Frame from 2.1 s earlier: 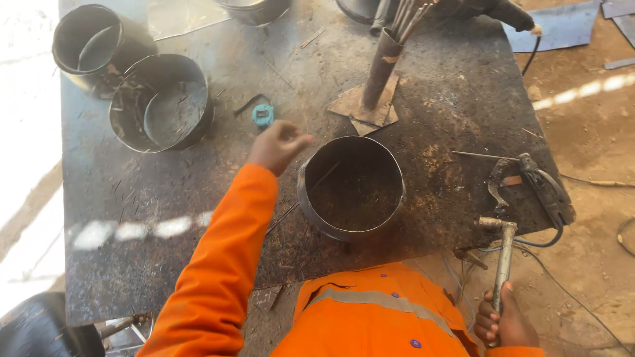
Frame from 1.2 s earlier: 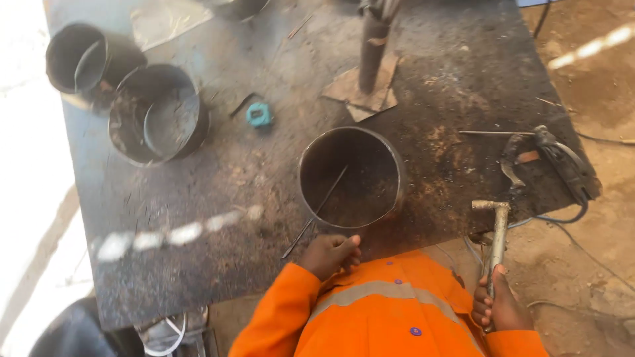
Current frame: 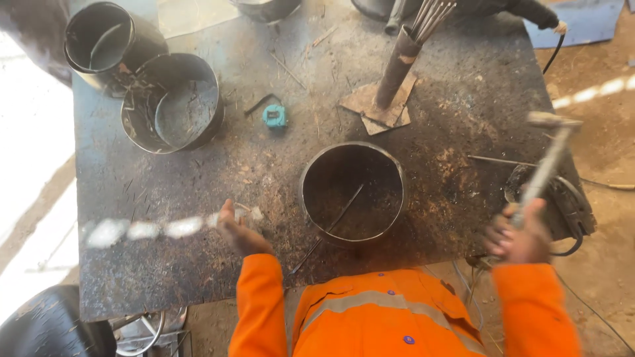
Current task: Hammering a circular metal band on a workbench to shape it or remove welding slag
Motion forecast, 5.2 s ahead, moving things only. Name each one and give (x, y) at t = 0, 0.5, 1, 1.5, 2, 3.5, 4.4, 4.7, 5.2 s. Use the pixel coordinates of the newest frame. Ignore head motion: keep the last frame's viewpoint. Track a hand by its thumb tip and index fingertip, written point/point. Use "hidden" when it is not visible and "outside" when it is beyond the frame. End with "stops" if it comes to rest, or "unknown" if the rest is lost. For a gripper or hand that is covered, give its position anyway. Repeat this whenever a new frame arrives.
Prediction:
circular dark metal band: (353, 194) (353, 194) (353, 194) (353, 194) (353, 194) (318, 225) (329, 233) (347, 245) (353, 247)
metal-handled hammer: (541, 174) (525, 184) (446, 172) (585, 175) (569, 207) (327, 166) (358, 87) (384, 180) (483, 82)
left hand: (234, 214)/(233, 200) (138, 230)/(131, 217) (310, 150)/(295, 142) (142, 180)/(140, 168) (103, 204)/(104, 190) (321, 219)/(325, 235) (341, 222)/(332, 239) (343, 222)/(338, 241) (348, 222)/(339, 241)
right hand: (535, 202)/(502, 216) (537, 209)/(519, 232) (457, 205)/(446, 228) (580, 206)/(548, 222) (566, 236)/(540, 251) (354, 176)/(373, 190) (400, 110)/(398, 141) (406, 197)/(422, 214) (487, 152)/(464, 167)

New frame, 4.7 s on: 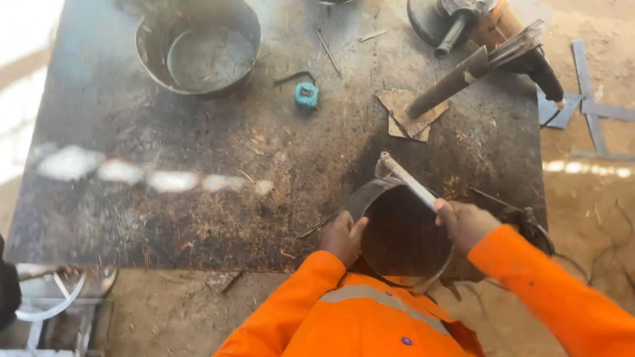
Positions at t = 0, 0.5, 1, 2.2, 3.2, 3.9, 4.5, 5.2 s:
circular dark metal band: (401, 232) (408, 230) (415, 234) (449, 206) (441, 215) (434, 200) (422, 197) (433, 194)
metal-handled hammer: (412, 183) (569, 116) (602, 128) (479, 320) (483, 255) (495, 254) (430, 229) (463, 212)
left hand: (356, 214)/(345, 232) (365, 215)/(352, 232) (366, 212)/(354, 229) (386, 224)/(383, 198) (394, 248)/(386, 237) (407, 245)/(391, 242) (397, 243)/(381, 242) (414, 240)/(395, 237)
right hand: (434, 203)/(437, 224) (554, 177)/(514, 187) (623, 177)/(569, 199) (481, 351)/outside (506, 287)/(521, 289) (525, 301)/(527, 289) (466, 260)/(473, 250) (480, 244)/(487, 235)

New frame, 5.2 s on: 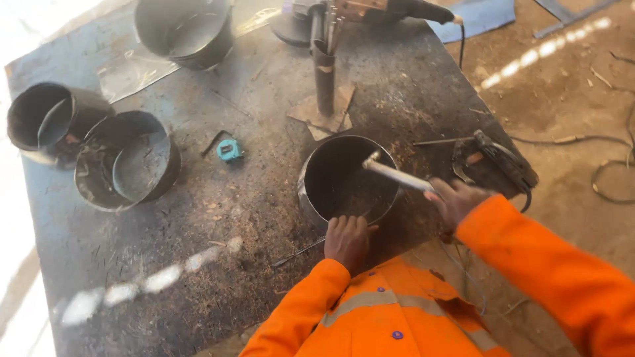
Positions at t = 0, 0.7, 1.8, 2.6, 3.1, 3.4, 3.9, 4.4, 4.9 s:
circular dark metal band: (349, 183) (340, 181) (307, 189) (294, 200) (322, 198) (322, 198) (322, 198) (340, 187) (345, 175)
metal-handled hammer: (402, 178) (372, 180) (476, 154) (409, 210) (473, 186) (502, 145) (553, 129) (432, 187) (440, 192)
left hand: (376, 225)/(359, 230) (372, 217)/(357, 227) (358, 205)/(353, 211) (351, 224)/(347, 209) (257, 177)/(264, 184) (220, 182)/(227, 181) (189, 177)/(197, 177) (307, 166)/(300, 170) (362, 215)/(354, 224)
right hand: (430, 198)/(435, 186) (409, 210)/(409, 198) (497, 185)/(472, 199) (420, 229)/(413, 248) (492, 209)/(471, 228) (503, 177)/(475, 186) (562, 163)/(534, 180) (448, 224)/(433, 241) (461, 230)/(451, 243)

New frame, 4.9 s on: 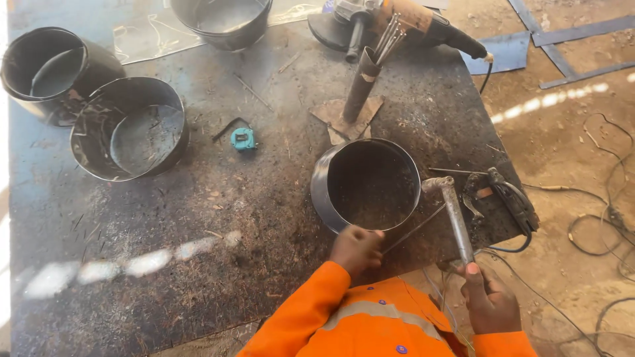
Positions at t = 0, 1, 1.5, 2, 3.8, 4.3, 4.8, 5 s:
circular dark metal band: (367, 188) (370, 191) (376, 195) (377, 193) (384, 214) (387, 213) (379, 197) (377, 197)
metal-handled hammer: (457, 223) (547, 260) (513, 261) (501, 222) (454, 224) (629, 277) (605, 259) (506, 167)
left hand: (374, 231)/(364, 238) (406, 227)/(394, 237) (421, 203)/(415, 214) (330, 134)/(325, 126) (357, 157)/(344, 144) (348, 178)/(347, 178) (320, 187)/(306, 182) (333, 186)/(307, 180)
right hand: (475, 265)/(458, 275) (513, 285)/(485, 282) (512, 291)/(487, 302) (484, 259)/(473, 266) (463, 260)/(441, 268) (620, 314)/(584, 311) (625, 266)/(579, 259) (498, 214)/(475, 221)

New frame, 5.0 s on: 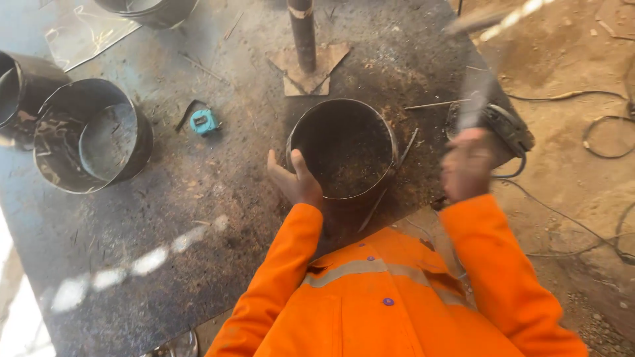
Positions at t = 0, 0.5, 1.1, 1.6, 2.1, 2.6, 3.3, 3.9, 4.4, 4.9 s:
circular dark metal band: (342, 154) (331, 158) (335, 152) (332, 146) (332, 149) (293, 169) (342, 193) (298, 181) (309, 194) (311, 192)
metal-handled hammer: (476, 87) (479, 89) (512, 130) (434, 198) (428, 194) (431, 197) (449, 183) (464, 113) (348, 185) (409, 176)
left hand: (292, 153)/(269, 152) (287, 157)/(268, 155) (286, 153)/(274, 149) (267, 180)/(261, 173) (294, 194)/(293, 171) (329, 195)/(317, 203) (307, 235)/(304, 263) (249, 201)/(262, 218) (236, 211)/(256, 222) (255, 206)/(278, 228)
right hand: (475, 142)/(454, 155) (488, 136)/(459, 150) (499, 179)/(468, 192) (444, 225)/(434, 247) (441, 225)/(429, 246) (438, 227)/(427, 246) (463, 214)/(447, 232) (490, 152)/(468, 175) (396, 187)/(393, 208) (431, 201)/(424, 224)

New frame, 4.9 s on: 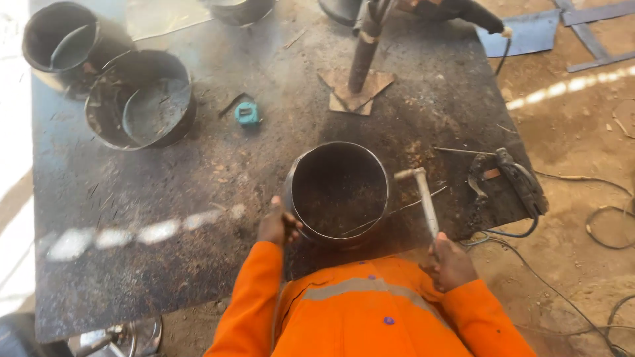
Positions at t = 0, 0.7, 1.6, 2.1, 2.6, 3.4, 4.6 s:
circular dark metal band: (338, 194) (344, 187) hidden hidden (348, 147) (186, 190) (221, 209)
metal-handled hammer: (428, 205) (441, 224) hidden hidden hidden (420, 198) (420, 196)
left hand: (278, 196)/(293, 222) (304, 185)/(298, 212) unknown
right hand: (444, 234)/(432, 254) (448, 255)/(434, 274) unknown

